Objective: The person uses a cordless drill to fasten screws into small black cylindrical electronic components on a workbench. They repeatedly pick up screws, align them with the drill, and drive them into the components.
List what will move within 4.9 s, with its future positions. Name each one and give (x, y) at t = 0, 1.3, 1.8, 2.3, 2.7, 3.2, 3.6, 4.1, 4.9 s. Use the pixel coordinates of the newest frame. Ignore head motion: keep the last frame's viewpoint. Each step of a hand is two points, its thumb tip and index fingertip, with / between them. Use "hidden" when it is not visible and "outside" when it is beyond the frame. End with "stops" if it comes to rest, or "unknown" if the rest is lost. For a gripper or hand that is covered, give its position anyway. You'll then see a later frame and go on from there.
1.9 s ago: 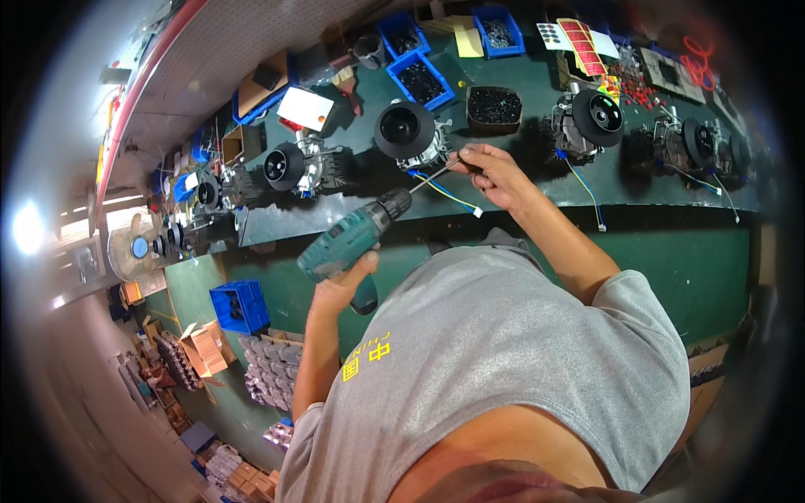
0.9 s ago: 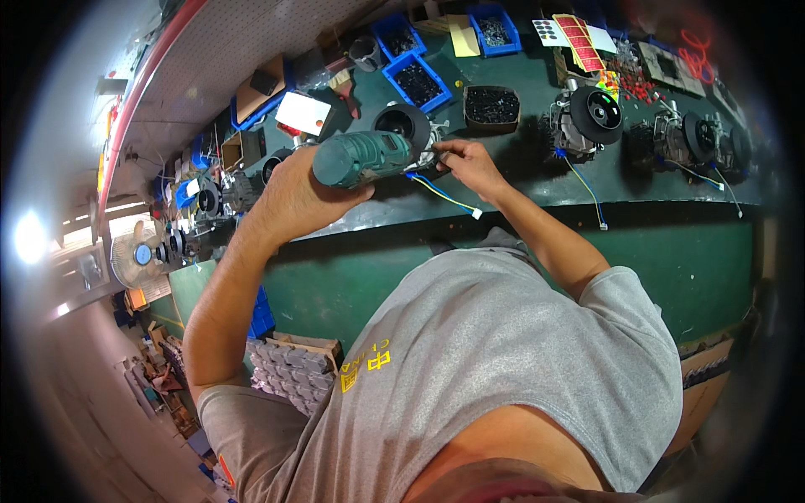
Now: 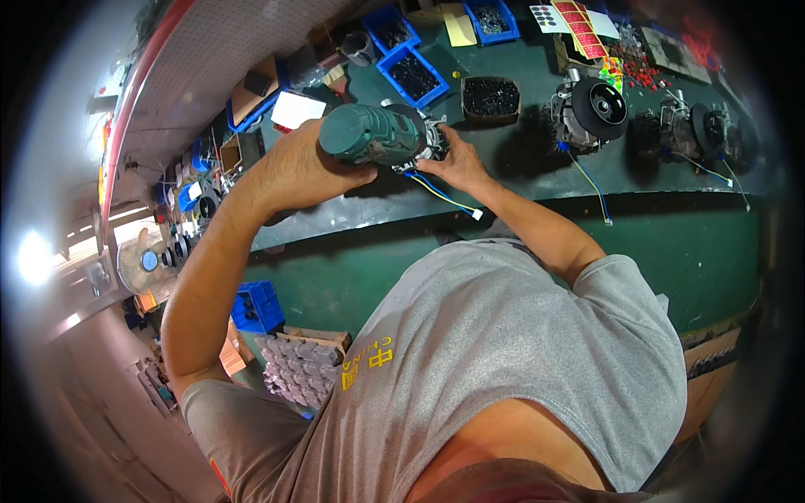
teal cordless drill: (370, 135) (346, 156) (312, 280) (303, 293) (302, 303) (286, 300) (288, 257) (306, 230) (301, 110)
left hand: (369, 174)/(368, 145) (378, 194)/(366, 161) (340, 291)/(329, 269) (330, 305)/(321, 288) (325, 314)/(321, 300) (309, 307)/(302, 289) (312, 260)/(305, 247) (326, 237)/(317, 221) (305, 165)/(301, 138)
right hand: (419, 167)/(443, 128) (436, 150)/(447, 133) (509, 116)/(501, 115) (414, 135)/(412, 114) (390, 172)/(382, 157) (361, 178)/(352, 176) (355, 125)/(342, 132) (376, 119)/(373, 136) (446, 149)/(437, 115)

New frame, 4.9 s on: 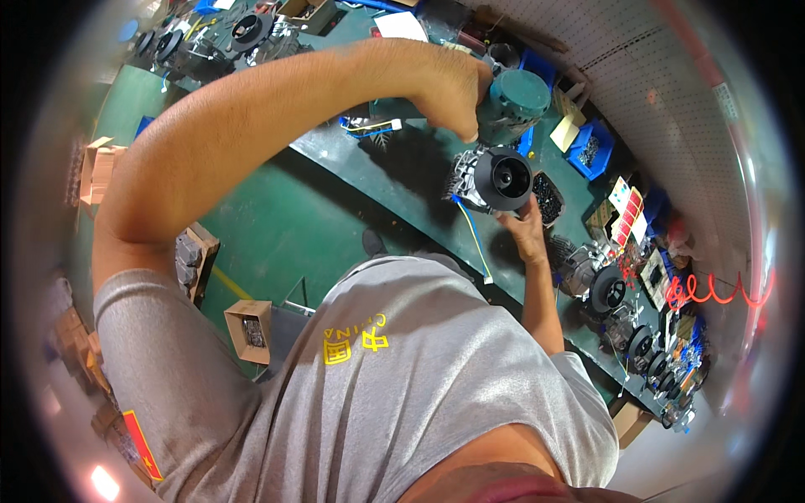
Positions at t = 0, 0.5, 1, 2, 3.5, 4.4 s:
teal cordless drill: (513, 103) (537, 116) (534, 118) (291, 220) (320, 378) (305, 393)
left hand: (464, 140)/(466, 105) (472, 135)/(462, 121) (472, 136)/(471, 118) (319, 246)/(317, 233) (345, 383)/(343, 379) (332, 398)/(329, 390)
right hand: (500, 211)/(515, 182) (490, 195)/(505, 177) (490, 195)/(506, 178) (571, 212)/(561, 217) (403, 290)/(399, 277) (377, 295)/(371, 286)

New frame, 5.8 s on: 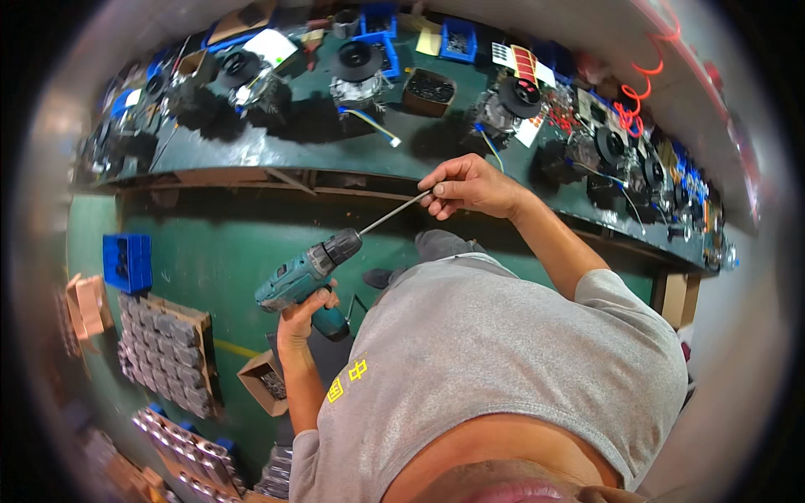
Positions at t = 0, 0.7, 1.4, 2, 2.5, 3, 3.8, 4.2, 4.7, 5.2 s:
teal cordless drill: (302, 277) (499, 17) (532, 30) (548, 38) (548, 34) (549, 45) (565, 30) (434, 120) (325, 273) (365, 345)
left hand: (325, 294)/(324, 277) (515, 52)/(494, 39) (534, 54)/(525, 46) (546, 58)/(548, 51) (545, 53)/(542, 46) (545, 63)/(543, 56) (562, 57)/(559, 40) (464, 140)/(452, 123) (333, 289)/(322, 289) (387, 349)/(376, 359)
right hand: (437, 187)/(423, 187) (545, 95)/(541, 86) (519, 111)/(512, 92) (498, 120)/(502, 108) (495, 123)/(499, 105) (496, 121)/(499, 106) (504, 121)/(507, 105) (538, 139)/(537, 137) (447, 147)/(454, 160) (348, 163)/(356, 166)

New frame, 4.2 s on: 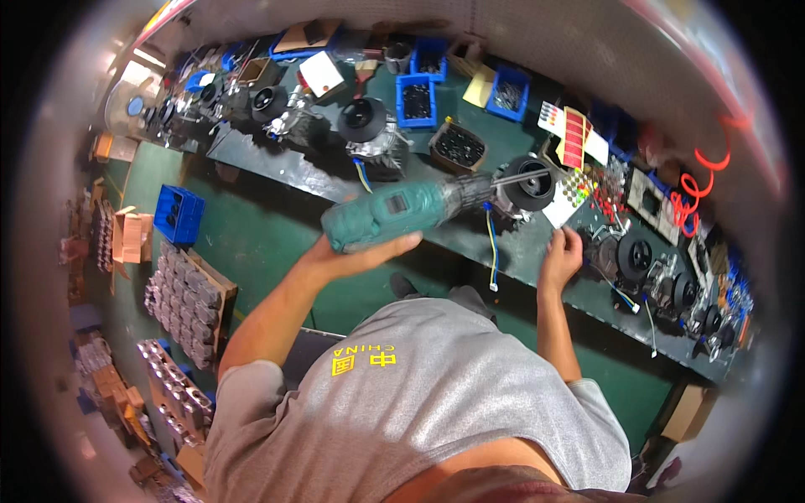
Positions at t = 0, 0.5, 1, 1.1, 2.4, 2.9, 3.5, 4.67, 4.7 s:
teal cordless drill: (392, 214) (321, 298) (345, 367) (347, 370) (343, 374) (335, 365) (343, 369) hidden hidden
left hand: (418, 241)/(415, 218) (323, 314)/(316, 310) (361, 378)/(351, 382) (363, 379)/(355, 384) (355, 381)/(355, 386) (350, 371)/(348, 377) (356, 376)/(354, 380) stops
right hand: (558, 231)/(560, 229) (437, 228)/(442, 242) (343, 220)/(351, 223) (331, 221)/(340, 223) (291, 266)/(299, 266) (291, 251)/(277, 258) (262, 258)/(253, 268) (135, 415)/(132, 416) (136, 416)/(133, 418)

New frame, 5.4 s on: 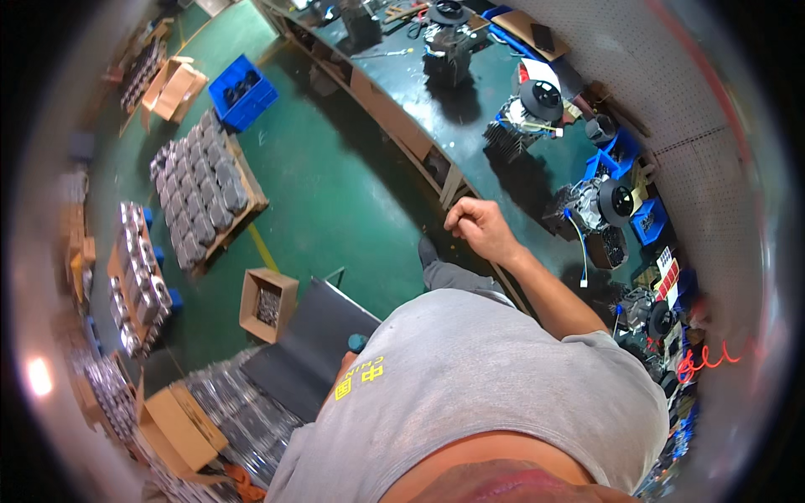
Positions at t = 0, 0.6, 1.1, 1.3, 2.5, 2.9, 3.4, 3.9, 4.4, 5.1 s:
teal cordless drill: (356, 343) (300, 277) (276, 209) (269, 205) (291, 161) (309, 148) (373, 170) (433, 221) (470, 249) (449, 315)
small open cardboard box of screws: (470, 25) (470, 25) (470, 25) (470, 25) outside (550, 41) (503, 350) (535, 410) (584, 366) (609, 351)
left hand: (371, 356)/(358, 358) (312, 288)/(303, 293) (282, 219)/(276, 225) (278, 213)/(273, 217) (290, 180)/(283, 180) (309, 161)/(306, 155) (354, 184)/(353, 171) (415, 234)/(412, 218) (455, 262)/(450, 245) (448, 332)/(433, 321)
right hand: (461, 222)/(452, 226) (467, 100)/(464, 93) (503, 36)/(500, 35) (487, 34)/(488, 39) outside (566, 72)/(568, 83) (485, 376)/(483, 370) (518, 425)/(514, 423) (573, 384)/(569, 383) (592, 357)/(597, 350)

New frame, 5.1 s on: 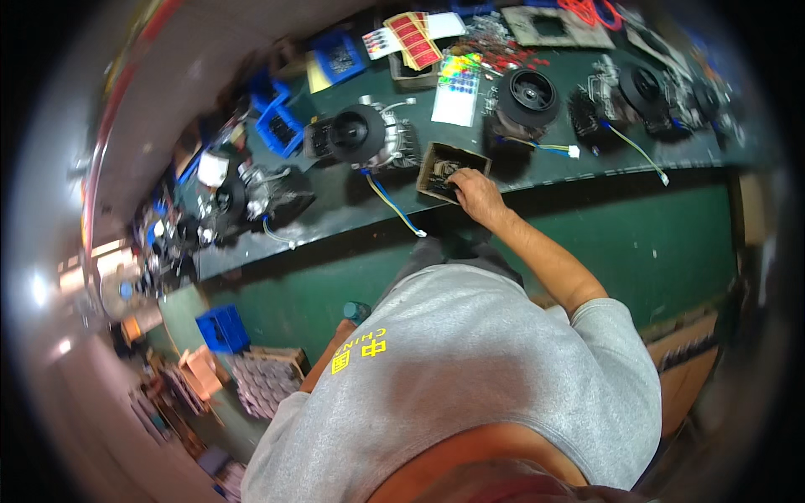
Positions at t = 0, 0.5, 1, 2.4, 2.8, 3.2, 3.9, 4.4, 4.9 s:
teal cordless drill: (356, 312) (366, 315) (314, 301) (289, 275) (288, 275) (284, 278) (268, 252) (273, 154) (280, 150)
left hand: (365, 321)/(356, 325) (380, 324)/(371, 329) (331, 313)/(325, 302) (310, 283)/(306, 269) (309, 285)/(304, 270) (303, 285)/(299, 272) (287, 264)/(283, 248) (276, 194)/(282, 158) (280, 188)/(288, 158)
right hand: (463, 191)/(458, 180) (468, 174)/(463, 171) (469, 179)/(469, 174) (383, 169)/(378, 170) (382, 172)/(376, 172) (372, 177)/(367, 178) (367, 178)/(363, 174) (408, 158)/(414, 150) (408, 160)/(414, 153)

